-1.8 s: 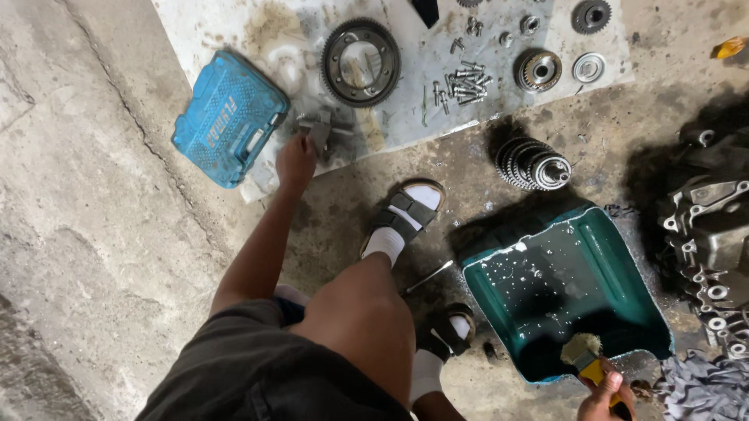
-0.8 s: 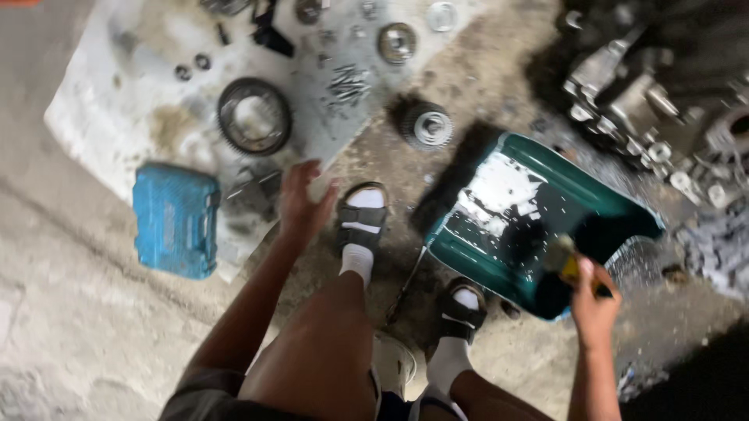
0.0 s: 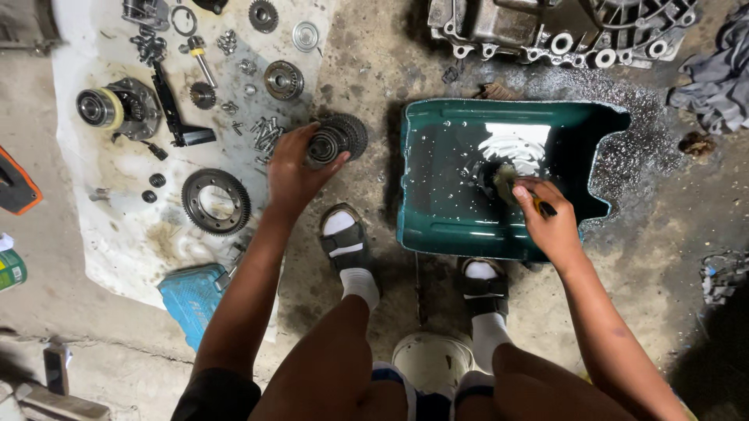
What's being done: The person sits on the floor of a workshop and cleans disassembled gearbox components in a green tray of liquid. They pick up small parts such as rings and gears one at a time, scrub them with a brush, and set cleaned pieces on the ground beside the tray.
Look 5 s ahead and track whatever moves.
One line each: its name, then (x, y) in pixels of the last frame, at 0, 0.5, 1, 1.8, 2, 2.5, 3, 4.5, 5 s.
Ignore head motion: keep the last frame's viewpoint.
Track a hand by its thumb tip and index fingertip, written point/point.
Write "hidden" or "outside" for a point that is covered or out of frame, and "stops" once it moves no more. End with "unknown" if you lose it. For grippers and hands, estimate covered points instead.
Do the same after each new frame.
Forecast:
yellow-handled paintbrush: (525, 195) (549, 181) (491, 194) (507, 204) (505, 204) (518, 204) (516, 205) (498, 207) (530, 193)
small metal ring: (323, 146) (293, 135) (465, 165) (485, 176) (463, 166) (480, 192) (501, 197) (470, 177) (494, 179)
left hand: (344, 157)/(314, 127) (303, 142)/(311, 131) (467, 143)/(470, 152) (477, 154)/(492, 156) (460, 150)/(469, 145) (465, 162)/(474, 173) (496, 175)/(499, 178) (458, 147)/(460, 159) (478, 155)/(499, 154)
right hand: (517, 191)/(519, 184) (540, 178)/(545, 171) (491, 204)/(484, 178) (500, 203)/(503, 184) (508, 213)/(500, 194) (501, 223)/(522, 190) (501, 206)/(504, 190) (498, 212)/(502, 188) (514, 195)/(519, 180)

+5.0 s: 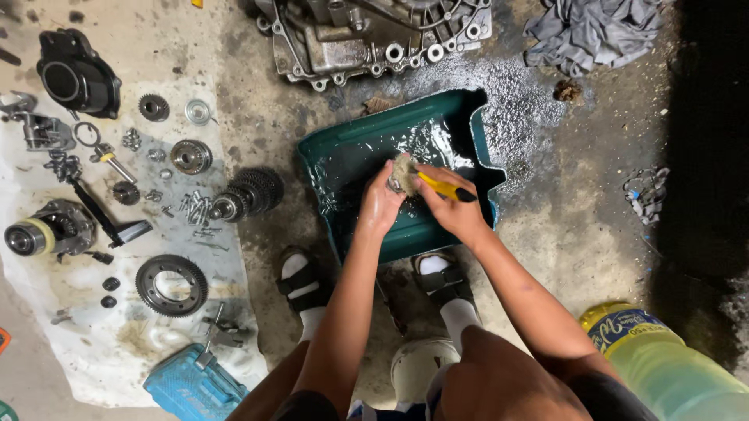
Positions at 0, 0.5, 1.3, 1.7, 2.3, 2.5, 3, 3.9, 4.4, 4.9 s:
yellow-handled paintbrush: (431, 182) (435, 194) (444, 196) (417, 196) (439, 195) (434, 199) (445, 188) (430, 202) (430, 192) (428, 189)
small metal ring: (396, 181) (391, 189) (373, 180) (387, 186) (395, 183) (399, 182) (408, 178) (389, 190) (382, 176) (388, 181)
left hand: (388, 162)/(407, 155) (383, 165)/(396, 168) (359, 165)/(378, 167) (375, 167)/(400, 167) (380, 164)/(394, 164) (391, 158)/(400, 156) (422, 181)/(407, 158) (383, 168)/(399, 192) (373, 156)/(390, 170) (379, 164)/(389, 164)
right hand: (417, 189)/(417, 174) (425, 191)/(426, 175) (439, 198)/(433, 185) (422, 209)/(407, 198) (439, 191)/(431, 171) (436, 191)/(428, 176) (454, 182)/(435, 178) (426, 196)/(422, 181) (433, 203)/(421, 178) (425, 186)/(420, 173)

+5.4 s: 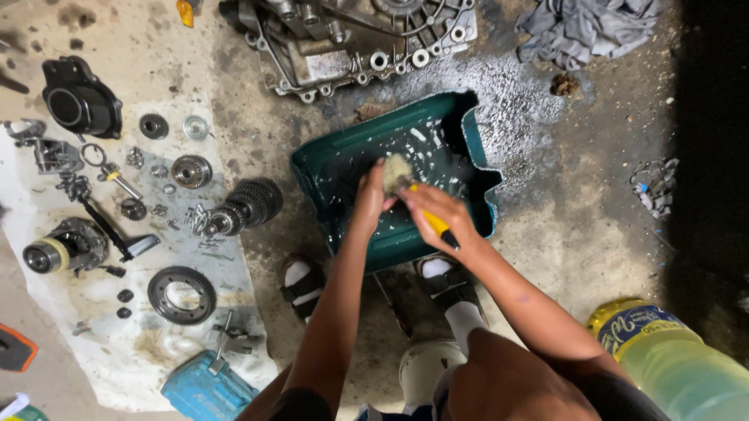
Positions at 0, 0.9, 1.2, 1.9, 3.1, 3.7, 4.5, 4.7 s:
yellow-handled paintbrush: (419, 202) (429, 179) (475, 152) (500, 240) (425, 209) (455, 219) (441, 253) (459, 234)
small metal ring: (387, 187) (365, 178) (397, 155) (437, 188) (387, 210) (409, 200) (408, 215) (408, 219)
left hand: (376, 164)/(398, 174) (342, 162)/(359, 157) (373, 126)/(405, 130) (426, 156)/(453, 142) (374, 197)/(383, 186) (391, 157)/(423, 172) (371, 192)/(393, 180) (387, 190)/(412, 182)
right hand: (413, 205)/(402, 189) (412, 172)/(409, 167) (459, 142)/(448, 127) (483, 229)/(474, 198) (400, 216)/(409, 183) (446, 219)/(442, 187) (428, 254)/(430, 220) (464, 233)/(453, 196)

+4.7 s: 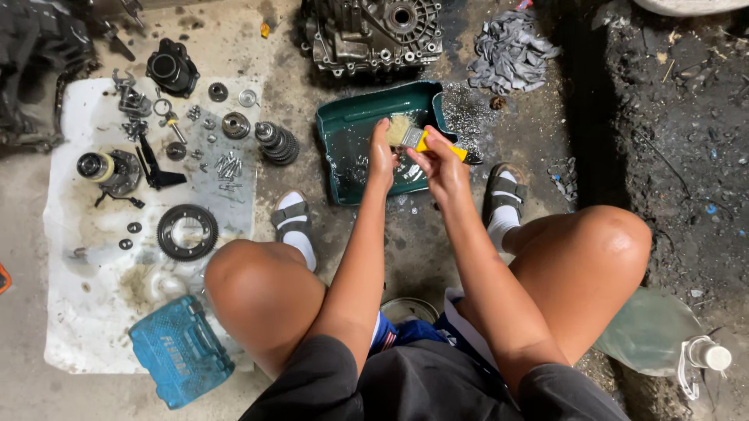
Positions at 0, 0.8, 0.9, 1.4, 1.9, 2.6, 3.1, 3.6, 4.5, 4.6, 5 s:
yellow-handled paintbrush: (426, 141) (416, 135) (422, 134) (412, 154) (416, 151) (407, 150) (415, 151) (414, 144) (399, 151) (396, 153) (423, 153)
small metal ring: (393, 145) (375, 147) (369, 143) (362, 168) (355, 161) (387, 144) (391, 158) (363, 165) (379, 150) (381, 148) (389, 140)
left hand: (383, 115)/(398, 119) (369, 123)/(373, 139) (365, 126)/(370, 136) (350, 151)/(360, 158) (342, 144)/(357, 145) (383, 111)/(398, 119) (383, 126)/(403, 139) (349, 145)/(371, 147) (375, 121)/(393, 139) (379, 117)/(396, 132) (396, 117)/(408, 129)
right hand: (429, 131)/(423, 119) (408, 137)/(407, 120) (412, 130)/(412, 118) (400, 158)/(398, 139) (410, 143)/(407, 133) (398, 150)/(392, 134) (422, 143)/(413, 135) (399, 137)/(400, 128) (390, 155)/(388, 145) (390, 161)/(384, 150) (427, 140)/(423, 133)

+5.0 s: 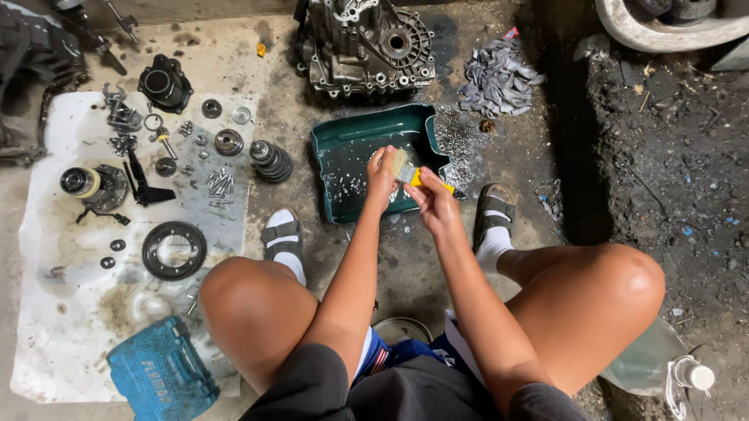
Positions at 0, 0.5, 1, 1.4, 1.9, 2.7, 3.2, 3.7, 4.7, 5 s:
yellow-handled paintbrush: (418, 177) (417, 173) (411, 180) (405, 192) (401, 167) (434, 162) (408, 174) (431, 168) (408, 186) (413, 180)
small metal ring: (384, 163) (369, 167) (357, 170) (358, 174) (369, 169) (388, 160) hidden hidden (358, 175) hidden
left hand: (392, 141)/(402, 152) (388, 146)/(395, 162) (339, 152)/(370, 155) (340, 149)/(372, 163) (373, 128)/(384, 138) (379, 138)/(399, 143) (391, 134)/(406, 148) (391, 147)/(396, 158) (349, 155)/(365, 155) (384, 156)/(395, 163)
right hand: (422, 164)/(418, 157) (407, 169)/(403, 165) (399, 176)/(399, 167) (405, 173)/(400, 172) (398, 177)/(393, 168) (446, 161)/(442, 152) (408, 183)/(398, 163) (419, 169)/(420, 158) (409, 175)/(405, 172) (399, 180)/(398, 174)

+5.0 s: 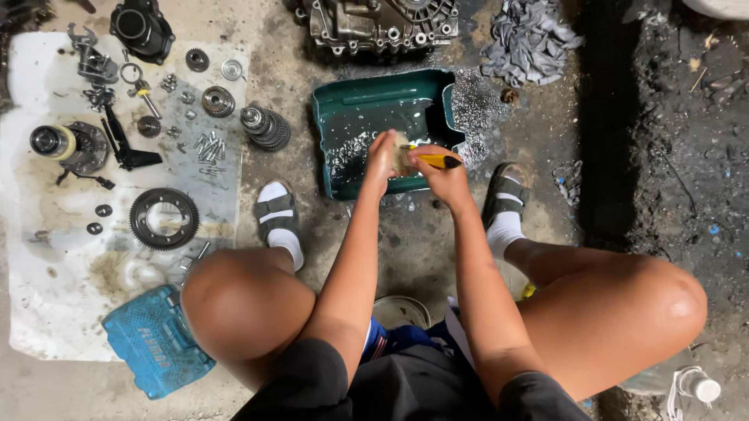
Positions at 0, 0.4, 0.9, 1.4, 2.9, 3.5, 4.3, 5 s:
yellow-handled paintbrush: (424, 158) (429, 158) (431, 155) (427, 153) (435, 151) (430, 146) (453, 133) (449, 151)
small metal ring: hidden hidden hidden hidden (405, 153) (365, 157) (394, 145) (404, 145)
left hand: (393, 127)/(404, 134) (389, 123)/(403, 130) (397, 118)/(407, 133) (384, 114)/(397, 122) (396, 116)/(420, 144) (352, 136)/(370, 133) (383, 124)/(398, 125) (436, 147)/(425, 124)
right hand: (408, 157)/(408, 151) (421, 154)/(421, 147) (425, 157)/(425, 151) (418, 155)/(416, 148) (426, 156)/(427, 150) (420, 139)/(421, 131) (454, 134)/(449, 126) (440, 158)/(436, 148)

